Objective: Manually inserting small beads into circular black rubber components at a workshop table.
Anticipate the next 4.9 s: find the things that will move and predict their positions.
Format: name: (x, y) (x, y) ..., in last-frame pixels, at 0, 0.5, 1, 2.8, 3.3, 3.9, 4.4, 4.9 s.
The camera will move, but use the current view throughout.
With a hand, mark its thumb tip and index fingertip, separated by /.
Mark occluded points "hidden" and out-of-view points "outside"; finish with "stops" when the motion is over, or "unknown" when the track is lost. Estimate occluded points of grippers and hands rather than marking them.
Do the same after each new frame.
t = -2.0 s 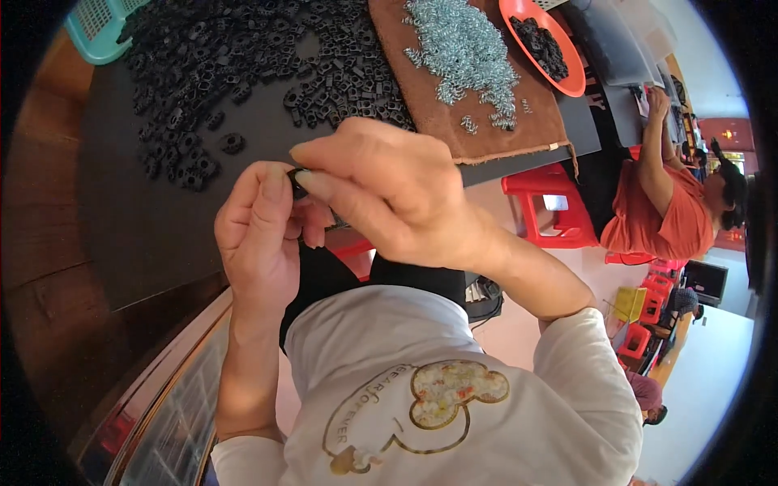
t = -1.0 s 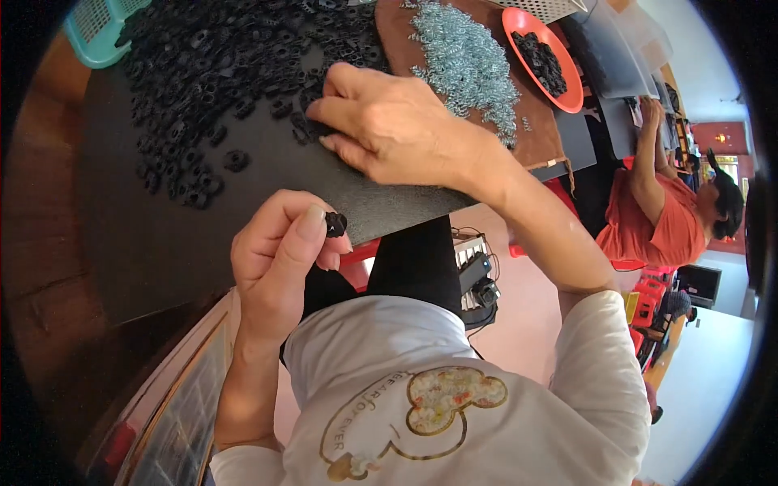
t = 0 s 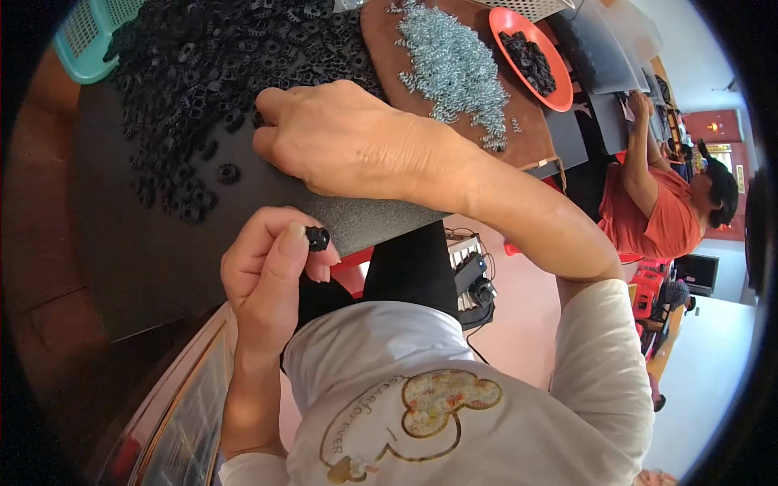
black oval housing: (316, 238) (302, 227) (296, 217) (331, 231) (353, 210) (347, 218) (349, 223) (556, 51)
small black insert: hidden hidden (328, 197) (344, 230) hidden hidden hidden hidden
left hand: (293, 228)/(319, 236) (273, 216)/(302, 224) (260, 208)/(296, 212) (320, 234)/(333, 230) (333, 216)/(344, 219) (335, 214)/(349, 218) (333, 224)/(346, 229) (323, 225)/(345, 229)
right hand: (290, 160)/(287, 145) (305, 136)/(300, 119) (344, 197)/(339, 188) (357, 231)/(358, 234) (353, 243)/(379, 202) (356, 225)/(368, 205) (363, 243)/(368, 202) (547, 61)/(555, 52)

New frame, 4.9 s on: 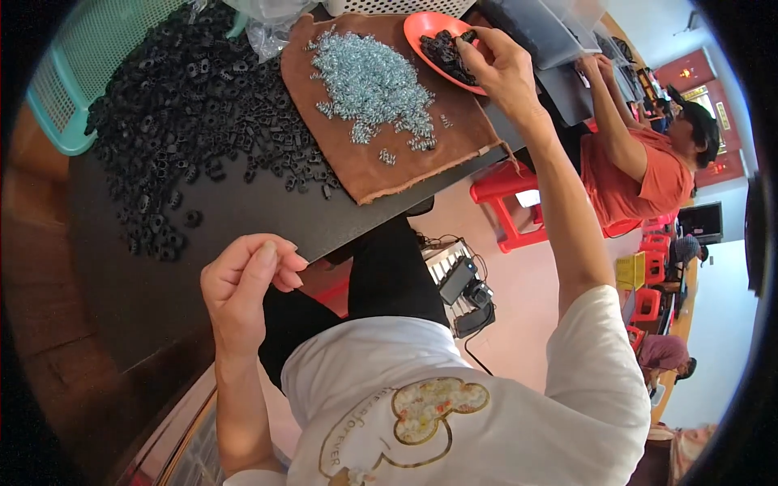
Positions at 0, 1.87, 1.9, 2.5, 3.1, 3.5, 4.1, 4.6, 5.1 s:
black oval housing: hidden hidden hidden (216, 168) (232, 229) (241, 240) (258, 243) stops
left hand: (266, 247)/(288, 248) (279, 241)/(296, 252) (279, 241)/(296, 252) (249, 235)/(276, 237) (208, 231)/(246, 243) (211, 240)/(241, 237) (240, 242)/(260, 241) (246, 244)/(262, 241) (247, 244)/(264, 239)
right hand: (460, 50)/(470, 39) (228, 177)/(222, 167) (229, 177)/(222, 167) (236, 182)/(219, 162) (247, 241)/(227, 223) (258, 251)/(255, 232) (400, 167)/(398, 155) (376, 110)/(372, 98) (404, 123)/(396, 113)

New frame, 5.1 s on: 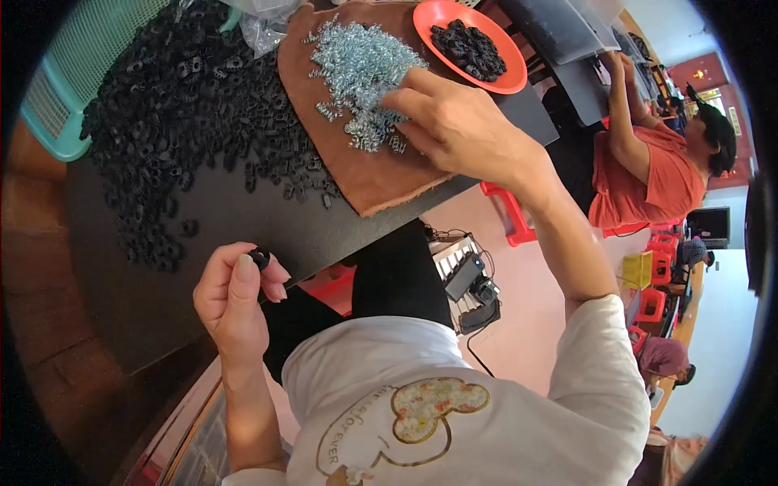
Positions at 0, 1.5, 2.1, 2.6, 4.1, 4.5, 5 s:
small black insert: hidden hidden hidden (244, 204) (263, 252) (263, 257) (272, 259)
left hand: (241, 260)/(260, 253) (237, 254)/(268, 259) (242, 259)/(271, 267) (222, 257)/(254, 261) (232, 252)/(260, 254) (238, 251)/(265, 255) (253, 251)/(272, 258)
right hand: (412, 125)/(403, 113) (260, 260)/(250, 238) (270, 185)/(264, 174) (258, 215)/(259, 193) (275, 247)/(275, 243) (277, 253)/(279, 250) (284, 255)/(288, 255)

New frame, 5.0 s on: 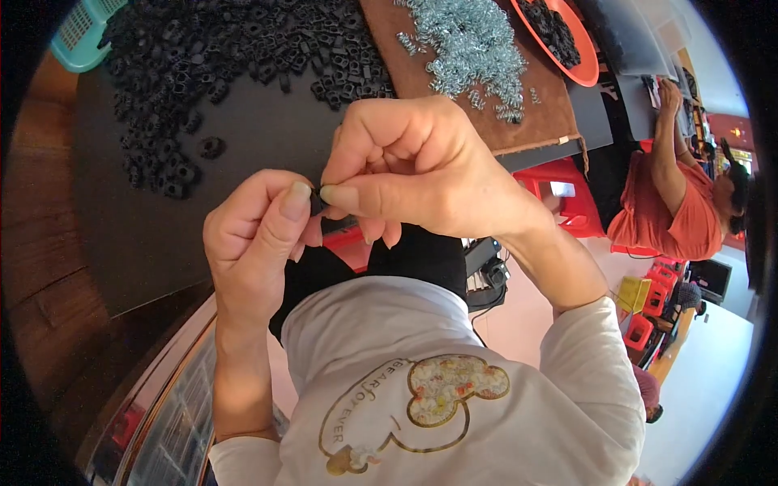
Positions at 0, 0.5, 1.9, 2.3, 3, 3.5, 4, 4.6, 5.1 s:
black oval housing: (314, 202) (306, 187) (349, 175) (567, 27) hidden hidden hidden hidden hidden
left hand: (295, 183)/(314, 197) (285, 176)/(309, 188) (304, 197)/(332, 192) (311, 198)/(337, 198) (334, 186)/(360, 190) (355, 196)/(366, 198) (347, 202)/(361, 208) (341, 207)/(354, 212) (341, 211)/(352, 218)
right hand: (339, 194)/(342, 195) (328, 179)/(332, 183) (367, 186)/(381, 141) (560, 30)/(570, 23) (295, 65)/(296, 24) (313, 104)/(291, 67) (309, 77)/(306, 52) (410, 82)/(400, 59) (356, 85)/(352, 68)

